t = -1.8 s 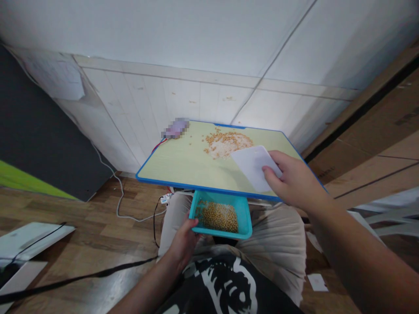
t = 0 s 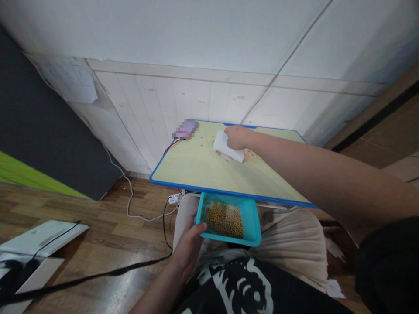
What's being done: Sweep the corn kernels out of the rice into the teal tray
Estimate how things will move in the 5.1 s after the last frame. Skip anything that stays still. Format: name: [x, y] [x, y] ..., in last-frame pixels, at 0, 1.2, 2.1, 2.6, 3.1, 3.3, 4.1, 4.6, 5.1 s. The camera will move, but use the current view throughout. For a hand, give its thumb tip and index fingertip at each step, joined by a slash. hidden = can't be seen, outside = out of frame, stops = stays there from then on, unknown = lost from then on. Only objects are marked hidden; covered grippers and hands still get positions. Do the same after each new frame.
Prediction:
white plastic scraper: [228, 146] [226, 151] [205, 138] [196, 149] [202, 156] [205, 157] [209, 163] [220, 170] [230, 171]
teal plastic tray: [227, 218] [216, 214] [216, 214] [219, 215] [219, 215] [219, 214] [221, 216] stops
left hand: [207, 223]/[205, 205] [193, 217]/[194, 202] [193, 218]/[194, 203] [196, 220]/[197, 205] [195, 219]/[196, 204] [196, 219]/[197, 204] [200, 220]/[201, 205] stops
right hand: [230, 143]/[227, 139] [231, 147]/[224, 144] [213, 134]/[206, 136] [208, 145]/[204, 149] [215, 151]/[210, 155] [218, 154]/[213, 158] [224, 160]/[219, 164] [235, 167]/[229, 170] [244, 170]/[238, 175]

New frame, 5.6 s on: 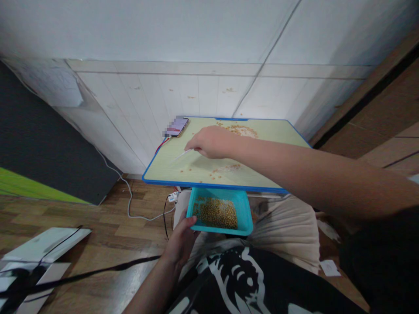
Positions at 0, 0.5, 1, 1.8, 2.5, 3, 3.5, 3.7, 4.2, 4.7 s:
white plastic scraper: [185, 154] [183, 173] [201, 174] [215, 173] [229, 173] [235, 173] [232, 160] [244, 141] [271, 149] [252, 156]
teal plastic tray: [219, 211] [220, 213] [222, 213] [223, 214] [225, 213] [226, 213] [230, 213] stops
left hand: [196, 216]/[198, 204] [197, 218]/[198, 203] [198, 218]/[198, 203] [199, 217]/[202, 205] [200, 217]/[202, 204] [203, 216]/[205, 204] [207, 216]/[208, 202] stops
right hand: [196, 147]/[189, 151] [189, 168]/[187, 172] [212, 169]/[205, 176] [224, 171]/[217, 177] [239, 170]/[229, 176] [245, 172]/[236, 177] [247, 153]/[232, 156] [258, 142]/[245, 136] [270, 145]/[264, 142] [252, 151]/[246, 148]

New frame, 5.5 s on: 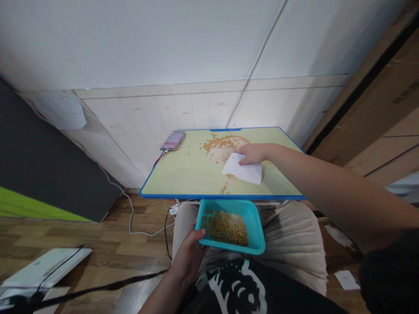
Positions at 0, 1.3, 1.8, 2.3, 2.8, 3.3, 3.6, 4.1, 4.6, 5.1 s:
white plastic scraper: [243, 168] [238, 175] [238, 179] [238, 181] [238, 181] [241, 185] [241, 181] [241, 167] [226, 171] [224, 178]
right hand: [241, 164]/[238, 163] [236, 172]/[232, 173] [233, 179]/[231, 177] [233, 181]/[229, 179] [233, 179]/[228, 178] [236, 184]/[231, 184] [237, 180]/[230, 178] [240, 164]/[235, 162] [224, 168]/[219, 164] [221, 176]/[215, 175]

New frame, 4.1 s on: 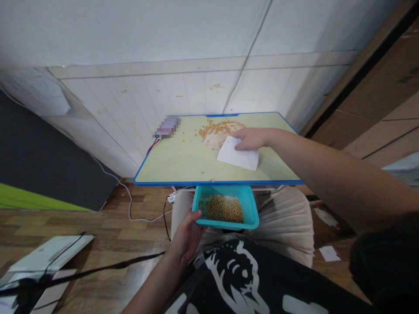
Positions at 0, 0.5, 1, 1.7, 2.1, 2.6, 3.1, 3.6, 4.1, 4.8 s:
white plastic scraper: [238, 154] [222, 158] [220, 165] [223, 168] [223, 167] [218, 167] [230, 171] [251, 170] [250, 168] [254, 166]
teal plastic tray: [225, 207] [221, 207] [220, 206] [219, 205] [219, 206] [219, 206] [221, 209] [231, 210] [238, 208] [243, 207]
left hand: [203, 210]/[206, 197] [198, 210]/[200, 196] [197, 210]/[199, 196] [197, 209]/[199, 195] [197, 210]/[199, 196] [197, 210]/[200, 197] [196, 212]/[199, 200] [206, 213]/[209, 202] [213, 212]/[220, 204] [220, 208]/[225, 200]
right hand: [237, 150]/[232, 149] [220, 155]/[215, 152] [218, 163]/[212, 163] [220, 167]/[213, 167] [219, 167]/[212, 167] [215, 165]/[208, 165] [225, 166]/[219, 166] [253, 169]/[246, 161] [257, 169]/[249, 160] [251, 168]/[259, 161]

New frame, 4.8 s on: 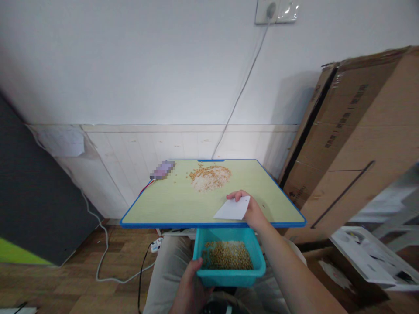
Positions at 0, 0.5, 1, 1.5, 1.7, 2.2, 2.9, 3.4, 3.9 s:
white plastic scraper: [234, 208] [237, 206] [236, 176] [226, 174] [226, 173] [227, 175] [231, 181] [233, 185] [235, 186]
left hand: [203, 255]/[211, 246] [205, 262]/[208, 247] [208, 263]/[209, 248] [206, 265]/[208, 249] [204, 265]/[209, 250] [207, 266]/[213, 249] stops
right hand: [230, 210]/[238, 203] [234, 207]/[235, 206] [242, 174]/[236, 175] [231, 168]/[227, 170] [230, 168]/[227, 170] [231, 170]/[229, 171] [236, 175]/[233, 176] [239, 178]/[236, 179] [241, 180]/[238, 181]

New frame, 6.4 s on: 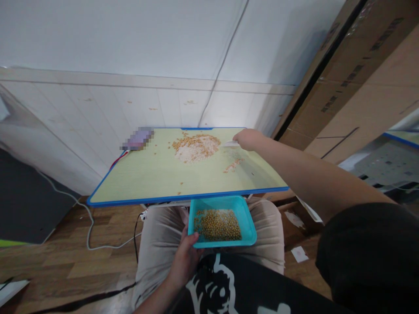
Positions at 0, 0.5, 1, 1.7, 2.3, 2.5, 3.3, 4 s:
white plastic scraper: [230, 144] [232, 156] [226, 153] [217, 160] [232, 169] [234, 169] [239, 147] [229, 159]
right hand: [241, 143]/[235, 145] [245, 155]/[240, 159] [240, 150]/[232, 152] [230, 158]/[220, 159] [245, 166]/[235, 169] [246, 165]/[236, 167] [248, 153]/[246, 152] [238, 166]/[237, 167]

